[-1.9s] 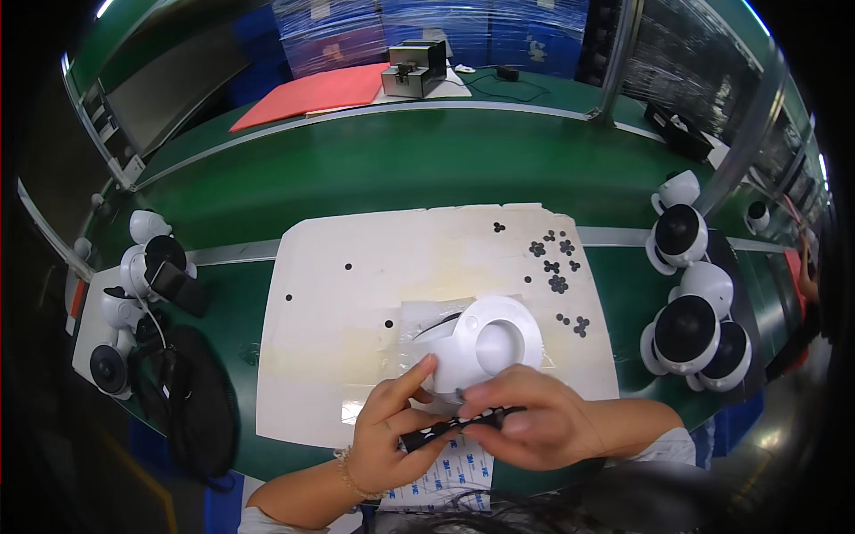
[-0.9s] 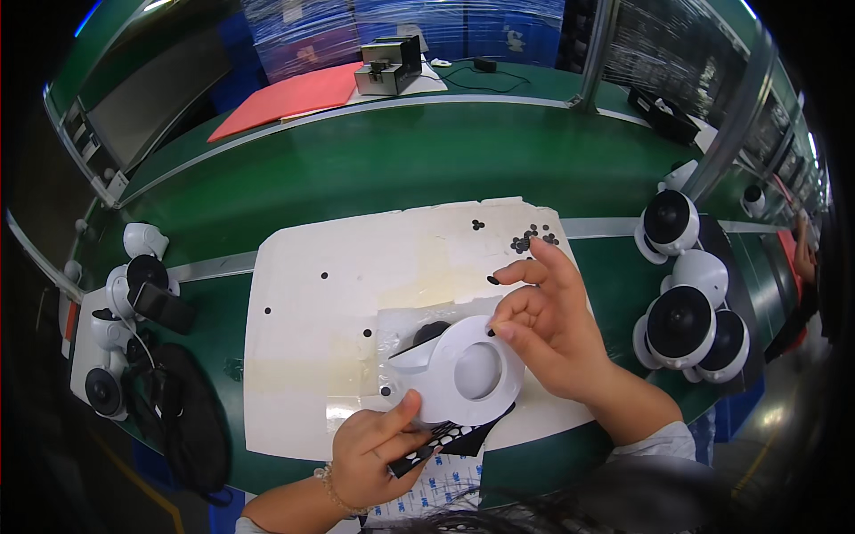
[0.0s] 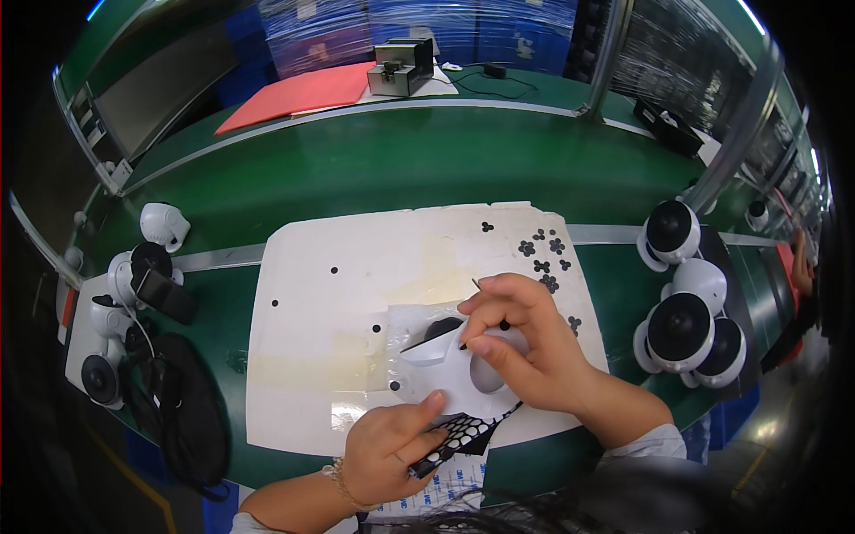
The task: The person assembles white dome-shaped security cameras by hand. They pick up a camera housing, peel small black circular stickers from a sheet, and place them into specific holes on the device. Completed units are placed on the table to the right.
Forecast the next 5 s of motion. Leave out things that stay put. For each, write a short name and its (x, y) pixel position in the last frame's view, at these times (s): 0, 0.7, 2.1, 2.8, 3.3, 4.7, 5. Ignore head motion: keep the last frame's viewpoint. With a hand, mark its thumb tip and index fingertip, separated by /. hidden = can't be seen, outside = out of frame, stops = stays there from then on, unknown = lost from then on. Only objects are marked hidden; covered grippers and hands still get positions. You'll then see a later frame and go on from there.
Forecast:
white dome security camera: (461, 364) (469, 363) (462, 358) (467, 358) (469, 357) (524, 246) (564, 170)
black sticker sheet: (458, 437) (460, 436) (476, 433) (475, 433) (487, 426) (480, 429) (491, 434)
small black round sticker: (504, 324) (504, 324) (504, 324) (504, 324) (504, 324) (545, 199) hidden
small black round sticker: (462, 346) (462, 344) (462, 344) (462, 344) (462, 344) (526, 218) hidden
small black round sticker: hidden hidden (486, 405) (486, 402) (486, 402) (558, 273) hidden
left hand: (431, 452)/(442, 432) (422, 451)/(435, 432) (444, 441)/(455, 429) (444, 438)/(457, 425) (439, 438)/(452, 427) (429, 448)/(443, 430) (447, 452)/(469, 431)
right hand: (478, 346)/(479, 282) (524, 318)/(526, 253) (495, 406)/(493, 401) (483, 445)/(481, 425) (536, 387)/(529, 376) (573, 245)/(560, 233) (550, 215)/(549, 207)

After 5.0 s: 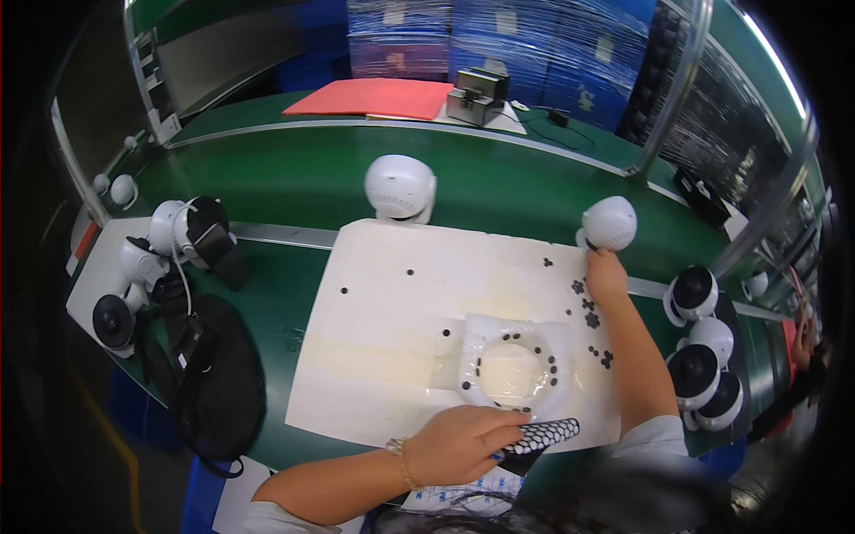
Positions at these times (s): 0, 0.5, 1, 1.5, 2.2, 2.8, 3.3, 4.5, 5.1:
white dome security camera: (608, 224) (630, 233) stops
white dome security camera: (399, 188) (419, 183) (551, 278) (547, 365) (547, 365) (547, 365) (551, 367) (536, 369) (534, 366)
black sticker sheet: (537, 438) (524, 446) (538, 443) (521, 432) (506, 449) (493, 451) (535, 437) (529, 441) (526, 441)
small black round sticker: hidden hidden hidden hidden hidden hidden (577, 292) (534, 366) (534, 365)
left hand: (493, 452)/(520, 434) (491, 460)/(523, 434) (491, 458)/(519, 433) (484, 447)/(498, 427) (492, 454)/(486, 442) (487, 460)/(480, 446) (498, 458)/(497, 445) stops
right hand: (592, 262)/(591, 255) (401, 233)/(415, 212) (593, 252)/(580, 243) (548, 424)/(555, 395) (532, 461)/(529, 461) (509, 468)/(499, 455) (578, 342)/(589, 287) (549, 365)/(550, 331) (549, 367)/(550, 338)

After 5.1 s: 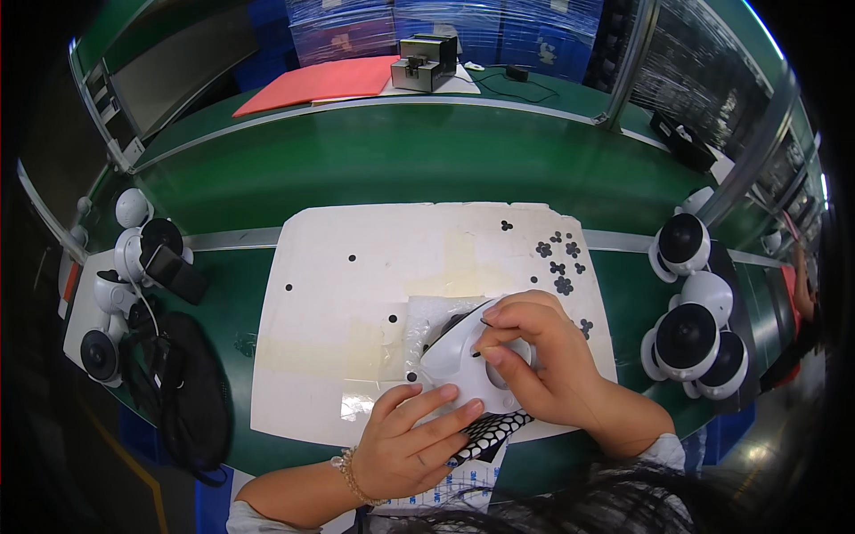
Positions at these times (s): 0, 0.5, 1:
right hand: (497, 354)/(488, 321) (524, 396)/(515, 369) (515, 402)/(514, 399)

